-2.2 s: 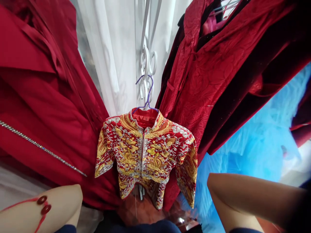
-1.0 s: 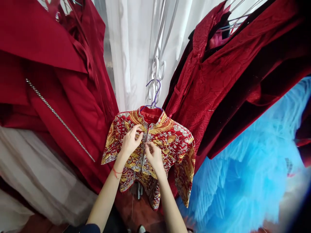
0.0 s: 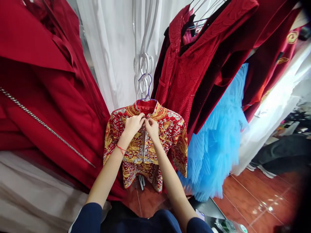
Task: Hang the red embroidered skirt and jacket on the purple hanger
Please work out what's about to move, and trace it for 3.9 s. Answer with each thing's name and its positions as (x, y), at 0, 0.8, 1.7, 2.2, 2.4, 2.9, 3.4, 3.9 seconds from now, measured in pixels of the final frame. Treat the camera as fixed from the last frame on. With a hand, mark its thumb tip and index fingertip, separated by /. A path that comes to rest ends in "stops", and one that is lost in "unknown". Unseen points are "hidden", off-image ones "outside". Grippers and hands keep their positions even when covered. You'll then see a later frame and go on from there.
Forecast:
red and gold embroidered jacket: (145, 135) (145, 135) (146, 134) (146, 134) (147, 135) (149, 137) (150, 140) (151, 135)
left hand: (144, 118)/(143, 116) (146, 118)/(146, 120) (143, 120)/(144, 117) (144, 131)/(141, 132) (143, 135)/(142, 139) (143, 139)/(142, 143) (132, 149)/(131, 150) (132, 129)/(120, 125)
right hand: (145, 119)/(144, 123) (147, 122)/(145, 127) (146, 126)/(145, 131) (146, 135)/(145, 141) (146, 140)/(144, 144) (145, 145)/(143, 149) (152, 159)/(152, 165) (153, 131)/(162, 126)

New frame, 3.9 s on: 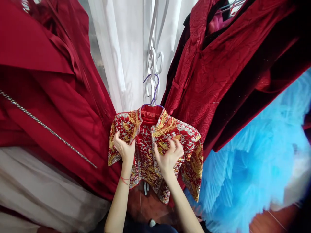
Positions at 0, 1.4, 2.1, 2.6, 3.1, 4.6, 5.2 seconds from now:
red and gold embroidered jacket: (156, 142) (150, 114) (147, 112) (150, 116) (187, 159) hidden (176, 194)
red embroidered skirt: (147, 159) (147, 159) (147, 159) (147, 159) (147, 159) (148, 171) (147, 157)
left hand: (133, 137)/(120, 131) (119, 115)/(119, 113) (120, 119)/(120, 118) (117, 121)/(118, 119) (118, 130)/(118, 129) (182, 145)/(191, 136) (178, 173)/(166, 172)
right hand: (156, 144)/(168, 138) (196, 112)/(193, 118) (183, 113)/(186, 118) (191, 128)/(194, 121) (185, 129)/(185, 130) unknown

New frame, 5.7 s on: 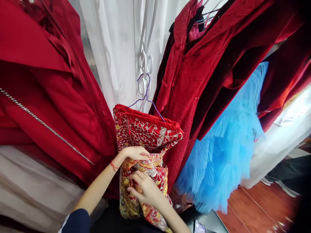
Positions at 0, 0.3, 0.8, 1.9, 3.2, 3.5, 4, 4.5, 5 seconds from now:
red and gold embroidered jacket: (145, 184) (141, 185) (140, 201) (142, 166) (160, 158) (157, 161) (142, 168) (150, 160) (153, 175)
left hand: (150, 160)/(146, 162) (133, 170)/(127, 173) (133, 200)/(124, 185) (131, 142)/(132, 143) (143, 156)/(141, 151) (142, 151)/(142, 148) (140, 148)/(141, 147) (125, 147)/(123, 148) (120, 159)/(123, 159)
right hand: (130, 189)/(129, 179) (155, 176)/(155, 168) (156, 162)/(160, 154) (162, 151)/(159, 149) (178, 142)/(176, 144) (164, 159)/(162, 156) (148, 166)/(143, 165) (172, 150)/(178, 153) (177, 160)/(175, 160)

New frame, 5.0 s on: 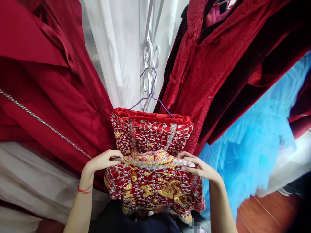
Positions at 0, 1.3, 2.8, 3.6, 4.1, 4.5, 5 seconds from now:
red and gold embroidered jacket: (155, 183) (137, 171) outside outside outside outside hidden
right hand: (183, 168)/(180, 167) (150, 143)/(150, 143) (79, 214)/(75, 209) unknown

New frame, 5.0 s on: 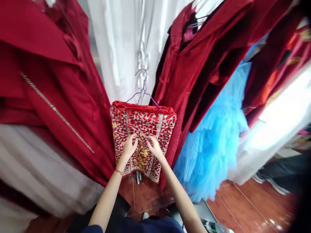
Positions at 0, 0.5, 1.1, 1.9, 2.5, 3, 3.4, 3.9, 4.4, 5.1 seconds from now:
red embroidered skirt: (142, 141) (140, 135) (139, 131) (139, 131) (139, 130) (139, 129) (142, 128) (139, 127) (141, 126) (138, 128)
left hand: (136, 139)/(137, 135) (125, 113)/(118, 111) (126, 113)/(128, 114) (104, 115)/(104, 115) (116, 116)/(119, 118) (127, 107)/(127, 111) (126, 110)/(126, 111) (123, 110)/(124, 111) (125, 112)/(123, 112) (120, 113)/(119, 113)
right hand: (147, 141)/(145, 139) (154, 123)/(153, 122) (130, 117)/(131, 119) (153, 110)/(154, 114) (147, 114)/(146, 123) (127, 108)/(129, 116) (128, 109)/(130, 114) (137, 112)/(135, 112) (126, 109)/(127, 111) (135, 109)/(135, 114)

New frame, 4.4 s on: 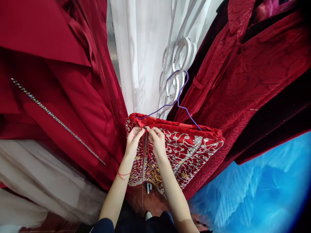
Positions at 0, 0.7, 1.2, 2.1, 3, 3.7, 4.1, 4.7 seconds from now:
left hand: (145, 130)/(142, 129) (138, 131)/(137, 129) (133, 137)/(132, 140) (143, 127)/(147, 127) (146, 133)/(146, 135) (146, 130)/(148, 132) (144, 128)/(147, 130) (148, 131)/(128, 119)
right hand: (147, 128)/(147, 129) (160, 129)/(159, 134) (161, 143)/(161, 146) (157, 144)/(148, 144) (150, 137)/(150, 137) (151, 136)/(151, 136) (149, 146)/(148, 147) unknown

